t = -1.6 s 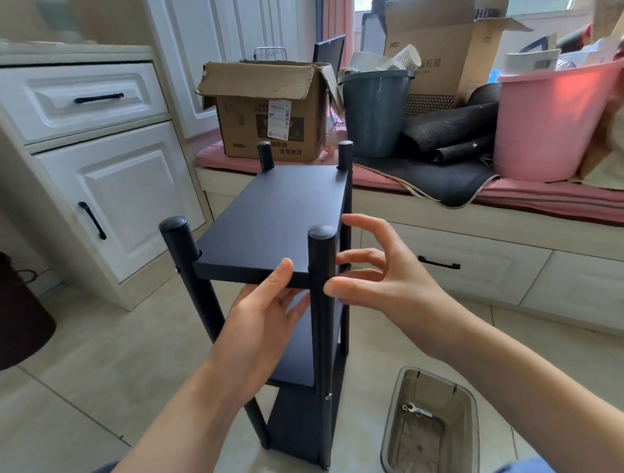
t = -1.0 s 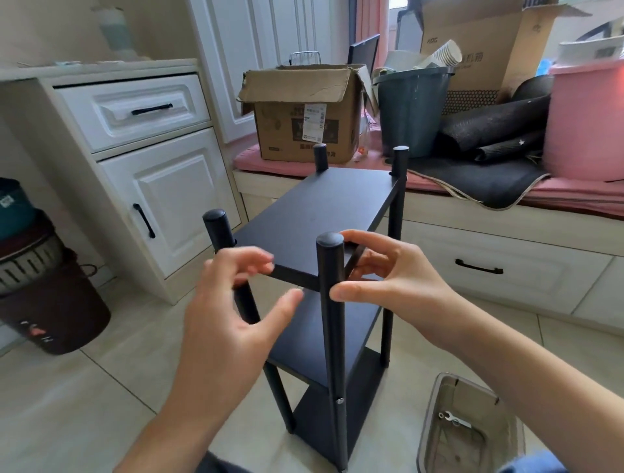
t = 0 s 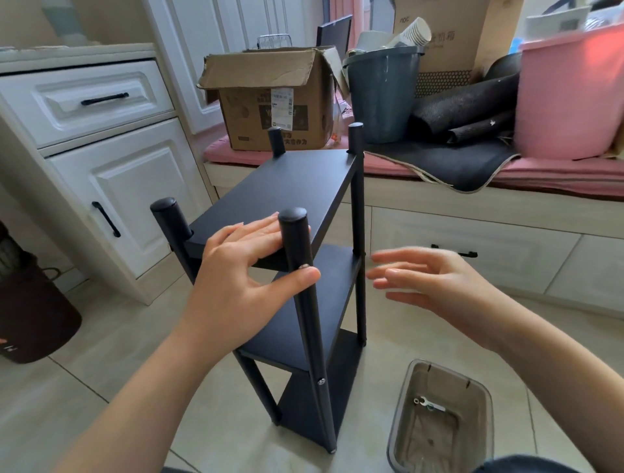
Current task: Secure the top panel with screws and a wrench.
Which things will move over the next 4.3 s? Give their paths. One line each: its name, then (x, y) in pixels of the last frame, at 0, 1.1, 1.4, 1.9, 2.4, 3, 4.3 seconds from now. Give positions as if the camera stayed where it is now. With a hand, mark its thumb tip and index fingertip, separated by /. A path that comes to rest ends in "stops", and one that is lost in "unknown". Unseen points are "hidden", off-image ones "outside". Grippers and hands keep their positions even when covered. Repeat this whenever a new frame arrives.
black three-tier shelf rack: (293, 278) (355, 263) (359, 262) (332, 276) (296, 284) (257, 271) (270, 246)
left hand: (316, 272)/(318, 229) (360, 247)/(353, 214) (363, 248)/(356, 215) (354, 254)/(353, 222) (305, 282)/(307, 242) (231, 263)/(241, 228) (205, 232)/(201, 205)
right hand: (385, 275)/(372, 258) (418, 400)/(420, 408) (419, 392)/(416, 402) (417, 410)/(414, 408) (430, 337)/(432, 331) (253, 257)/(244, 249) (196, 235)/(177, 225)

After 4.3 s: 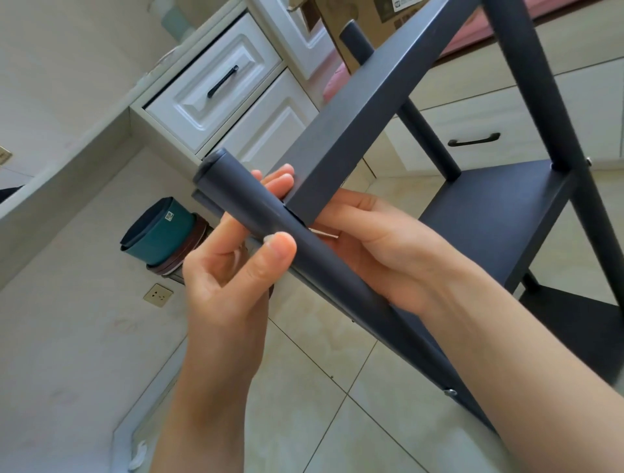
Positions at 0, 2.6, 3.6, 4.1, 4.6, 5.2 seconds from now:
black three-tier shelf rack: (429, 215) hidden hidden (396, 255) stops

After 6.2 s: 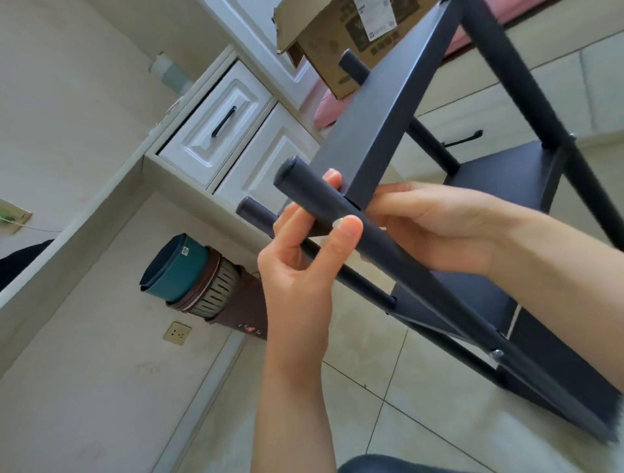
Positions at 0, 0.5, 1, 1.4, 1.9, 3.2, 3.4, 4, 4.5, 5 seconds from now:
black three-tier shelf rack: (439, 224) (437, 259) (459, 250) (499, 228) outside outside outside outside outside (554, 284)
left hand: (356, 218)/(343, 173) (420, 247)/(399, 187) (444, 263)/(422, 177) outside/(543, 107) outside outside outside outside outside outside/(529, 179)
right hand: (354, 210)/(336, 214) (405, 177)/(395, 224) (442, 171)/(433, 210) (562, 90)/(515, 157) outside outside outside outside unknown

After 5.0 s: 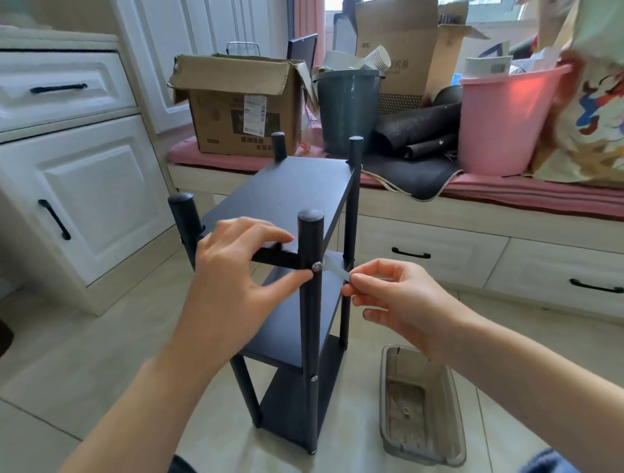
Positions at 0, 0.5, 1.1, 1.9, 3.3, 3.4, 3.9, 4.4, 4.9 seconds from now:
small silver wrench: (340, 272) (327, 268) (332, 273) (327, 270) hidden hidden hidden (327, 264) (325, 264)
left hand: (312, 268)/(292, 242) (324, 283)/(310, 262) (315, 267)/(317, 254) (314, 268)/(324, 261) (309, 270)/(313, 258) stops
right hand: (351, 277)/(345, 282) (334, 268)/(329, 270) (339, 276)/(332, 273) (330, 271)/(324, 266) (313, 273)/(309, 271) (309, 274)/(305, 272) (310, 273)/(309, 273) (328, 263)/(323, 262) (325, 264)/(321, 263)

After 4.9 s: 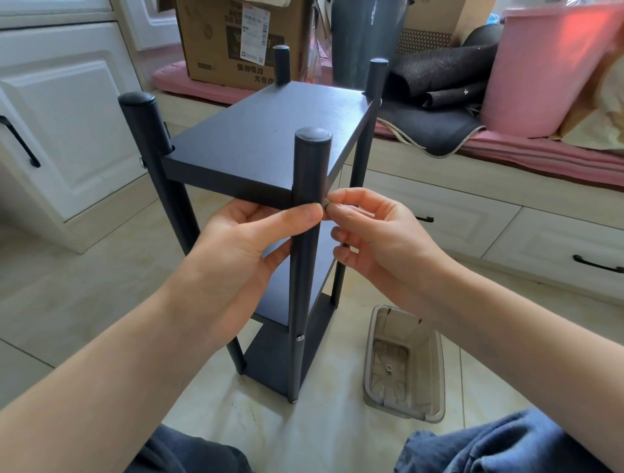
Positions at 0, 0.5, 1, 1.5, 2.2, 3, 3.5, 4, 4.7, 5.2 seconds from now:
black three-tier shelf rack: (278, 224) (279, 227) (276, 223) (277, 224) (277, 225) (289, 223) (298, 224) (329, 219) (335, 226) (362, 214)
small silver wrench: (327, 204) hidden hidden hidden hidden hidden (356, 217) (483, 157) (356, 238) (345, 233)
left hand: (307, 207)/(311, 196) (311, 206)/(310, 194) (315, 207)/(273, 207) (310, 202)/(297, 162) (311, 203)/(295, 164) (308, 209)/(293, 170) (327, 209)/(305, 169) (427, 197)/(393, 167) (300, 167)/(295, 125) (343, 183)/(345, 166)
right hand: (326, 207)/(321, 205) (316, 221)/(314, 215) (304, 222)/(298, 213) (312, 217)/(308, 215) (309, 214)/(310, 206) (306, 221)/(303, 214) (357, 235)/(357, 221) (464, 176)/(460, 177) (369, 256)/(365, 257) (349, 241)/(347, 245)

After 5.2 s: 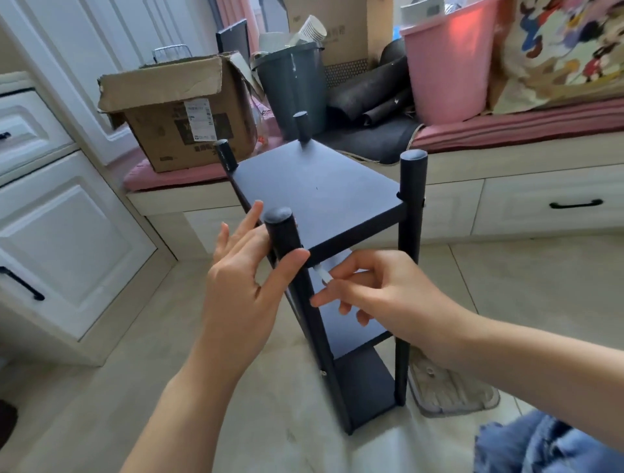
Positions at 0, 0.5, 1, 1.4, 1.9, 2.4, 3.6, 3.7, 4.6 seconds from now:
black three-tier shelf rack: (327, 263) (344, 267) (339, 269) (330, 269) (331, 269) (329, 268) (335, 263) stops
small silver wrench: (325, 276) (348, 265) (354, 262) (354, 260) (350, 260) (351, 259) (334, 267) (341, 266) (353, 260)
left hand: (302, 247)/(302, 229) (328, 246)/(323, 217) (333, 252)/(327, 215) (329, 254)/(322, 215) stops
right hand: (330, 282)/(330, 286) (355, 270)/(354, 274) (358, 268)/(357, 268) (359, 265)/(359, 267) (358, 262)/(356, 263) (358, 264)/(358, 263) (333, 272)/(335, 273) (341, 274)/(344, 274) (357, 267)/(358, 261)

